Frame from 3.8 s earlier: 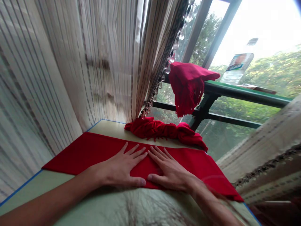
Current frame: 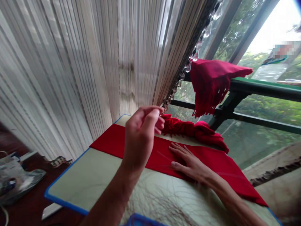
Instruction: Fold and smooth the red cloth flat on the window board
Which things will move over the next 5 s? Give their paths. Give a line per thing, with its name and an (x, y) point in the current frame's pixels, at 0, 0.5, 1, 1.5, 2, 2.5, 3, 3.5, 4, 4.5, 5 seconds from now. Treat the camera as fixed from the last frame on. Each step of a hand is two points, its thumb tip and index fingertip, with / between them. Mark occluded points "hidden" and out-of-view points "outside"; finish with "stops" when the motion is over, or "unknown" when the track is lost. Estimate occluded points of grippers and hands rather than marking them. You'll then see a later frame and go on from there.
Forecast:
left hand: (154, 119)/(163, 117) (168, 156)/(168, 142) (168, 160)/(167, 143) (165, 150)/(164, 137) (166, 153)/(165, 140) unknown
right hand: (172, 164)/(168, 147) (173, 156)/(172, 144) (170, 159)/(170, 143) (176, 151)/(174, 140) (174, 153)/(174, 141) (172, 156)/(171, 143) (171, 157)/(171, 142) unknown

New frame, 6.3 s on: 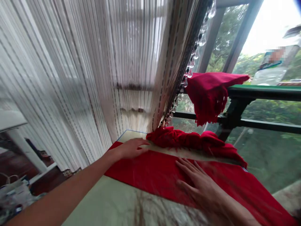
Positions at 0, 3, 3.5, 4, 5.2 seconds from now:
left hand: (148, 149)/(149, 143) (98, 177)/(102, 175) (97, 175)/(101, 175) (96, 178)/(100, 179) (163, 150)/(163, 150)

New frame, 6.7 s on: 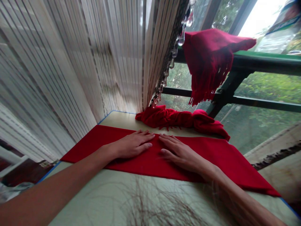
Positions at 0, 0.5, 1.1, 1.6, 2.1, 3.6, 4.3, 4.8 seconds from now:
left hand: (152, 146)/(156, 136) (154, 150)/(160, 140) (150, 144)/(155, 136) (152, 162)/(157, 138) (153, 172)/(157, 140) (153, 151)/(151, 135) stops
right hand: (160, 152)/(157, 137) (159, 154)/(156, 137) (162, 150)/(156, 138) (160, 153)/(156, 138) (161, 154)/(156, 138) (158, 158)/(157, 138) unknown

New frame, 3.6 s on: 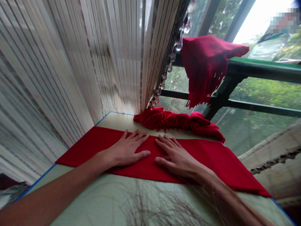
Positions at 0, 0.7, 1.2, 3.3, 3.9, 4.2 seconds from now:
left hand: (151, 154)/(149, 137) (151, 152)/(149, 136) (151, 152)/(149, 135) (148, 140)/(146, 138) (153, 148)/(148, 153) (155, 148)/(150, 152)

